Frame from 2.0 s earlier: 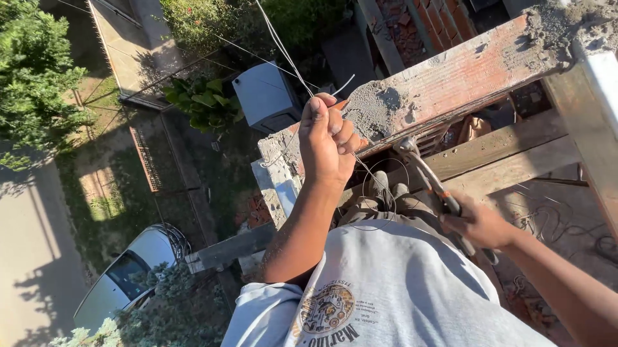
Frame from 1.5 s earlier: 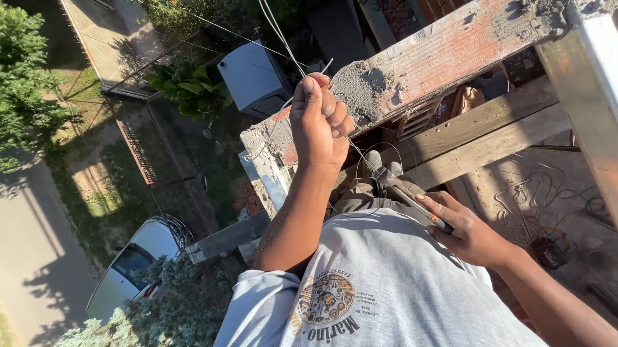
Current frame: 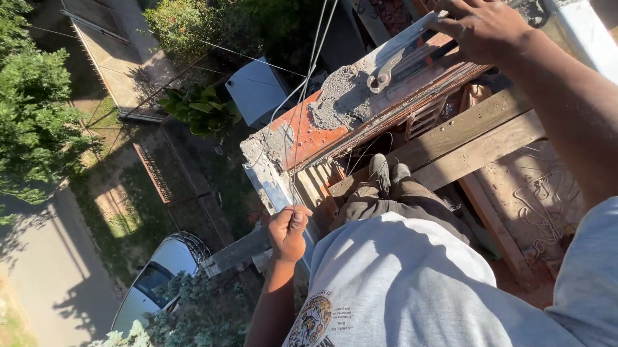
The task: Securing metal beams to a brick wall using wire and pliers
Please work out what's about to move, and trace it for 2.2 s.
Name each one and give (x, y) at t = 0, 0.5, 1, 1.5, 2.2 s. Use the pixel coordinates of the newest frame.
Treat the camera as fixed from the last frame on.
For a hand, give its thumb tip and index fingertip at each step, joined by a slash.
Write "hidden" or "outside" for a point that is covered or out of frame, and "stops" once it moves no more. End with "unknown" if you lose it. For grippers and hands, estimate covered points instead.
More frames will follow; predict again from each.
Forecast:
long folded tie wire: (301, 111) (342, 178) (424, 197) (366, 157) (384, 157)
left hand: (298, 214)/(308, 217) (324, 182)/(333, 178) (345, 193)/(347, 194) (313, 174)/(258, 139) (389, 154)/(396, 160)
right hand: (435, 68)/(425, 20) (348, 148)/(352, 144) (393, 230)/(388, 221) (394, 182)/(385, 181) (392, 168)/(386, 148)

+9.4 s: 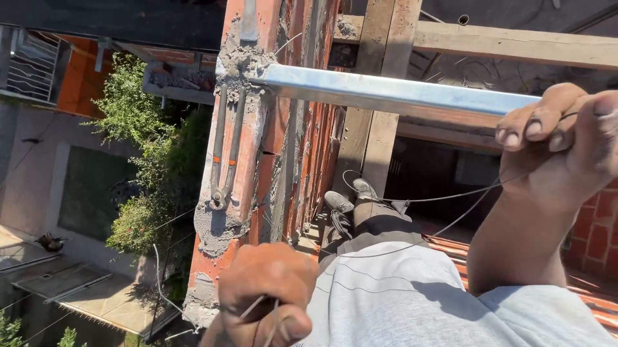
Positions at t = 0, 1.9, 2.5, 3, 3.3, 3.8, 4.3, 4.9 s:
long folded tie wire: (415, 243) (502, 251) (465, 205) (473, 157) (262, 162) (237, 145) (300, 129) (241, 126)
left hand: (308, 318)/(302, 313) (393, 231)/(399, 232) (382, 245)/(389, 246) (383, 196)/(387, 204) (377, 202)/(384, 211) (333, 187)/(342, 191) (327, 177)/(335, 180) (284, 168)/(294, 168)
right hand: (604, 104)/(552, 150) outside (497, 196)/(458, 223) (364, 180)/(354, 196) (295, 205)/(295, 162) (366, 214)/(356, 222) (369, 202)/(373, 226) (338, 219)/(351, 234)

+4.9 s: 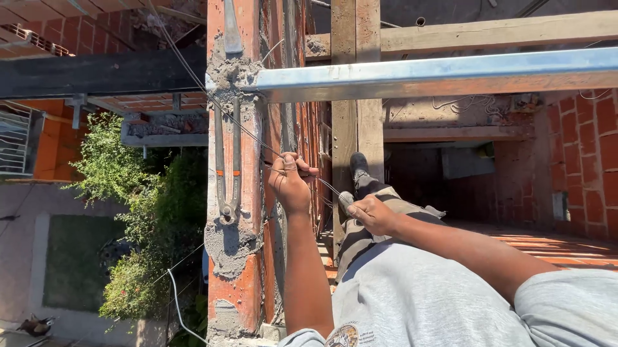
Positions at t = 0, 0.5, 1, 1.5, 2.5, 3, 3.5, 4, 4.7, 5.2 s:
long steel pliers with orange bands: (228, 164) (228, 164) (228, 164) (226, 172) (385, 219) (376, 218) (381, 216) (398, 207) (379, 167) (273, 135)
long folded tie wire: (237, 123) (286, 133) (241, 194) (167, 259) (220, 178) (207, 194) (224, 188) (249, 160) (223, 143) (222, 125)
left hand: (287, 156)/(297, 155) (338, 166)/(342, 166) (330, 200)/(335, 201) (305, 224)/(315, 226) (290, 183)/(295, 185) (287, 193)/(292, 194) (296, 189)/(301, 190) (276, 194)/(283, 190) (291, 192)/(297, 191) (339, 192)/(340, 189)
right hand: (349, 204)/(365, 217) (364, 196)/(377, 215) (331, 174)/(317, 161) (220, 160)/(212, 160) (403, 230)/(385, 210) (378, 230)/(372, 211) (384, 224)/(381, 214) (403, 217)/(401, 210) (370, 179)/(366, 170) (267, 153)/(264, 147)

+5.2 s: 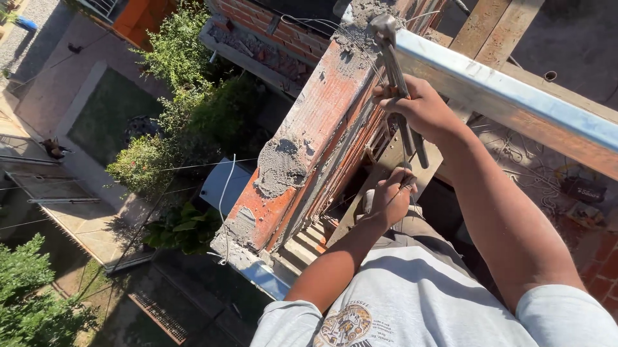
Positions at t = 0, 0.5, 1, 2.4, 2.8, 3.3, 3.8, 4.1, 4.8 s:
long steel pliers with orange bands: (401, 92) (401, 50) (356, 67) (359, 50) (320, 98) (335, 81) stops
long folded tie wire: (352, 58) (378, 112) (303, 84) (297, 73) (290, 68) (277, 90) (260, 71) stops
short piece of tie wire: hidden hidden hidden hidden (240, 204) (301, 213) (303, 194) (242, 176) (300, 152)
left hand: (409, 180)/(412, 178) (381, 167)/(393, 152) (367, 156)/(373, 150) (297, 84)/(296, 76) (262, 179)/(265, 175) (300, 190)/(300, 186) (308, 168)/(307, 166) (258, 145)/(267, 143) (236, 109)/(254, 108)
right hand: (383, 105)/(384, 98) (377, 57)/(390, 60) (347, 89)/(380, 89) (352, 79)/(360, 49) (311, 129)/(296, 109) (332, 107)/(323, 88) (337, 113)/(319, 75) (332, 180)/(323, 174) (327, 171)/(343, 203)

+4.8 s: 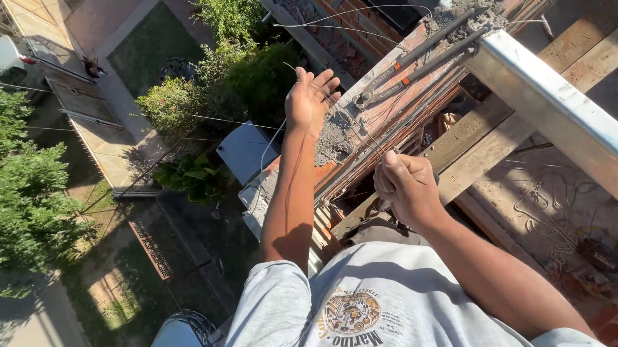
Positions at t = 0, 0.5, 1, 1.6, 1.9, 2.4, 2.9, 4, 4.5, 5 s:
short piece of tie wire: (352, 130) (341, 116) (324, 102) (313, 108) (313, 108) (313, 108) (313, 108) hidden hidden hidden
coil of steel wire: hidden hidden hidden hidden hidden (421, 222) (442, 196) (536, 238) (617, 304) (505, 288)
left hand: (302, 69)/(317, 74) (329, 137)/(325, 132) (352, 154)/(341, 129) (370, 169)/(350, 134) (401, 228)/(400, 218) (425, 212)/(417, 213) (436, 202)/(420, 185) (553, 252)/(556, 260) unknown
right hand: (389, 152)/(393, 189) (361, 116)/(358, 133) (361, 134)/(365, 109) (406, 218)/(415, 224) (420, 205)/(417, 214) (407, 239)/(405, 240) (433, 213)/(432, 225) (569, 279)/(544, 296) (584, 315)/(556, 309) (484, 308)/(478, 305)

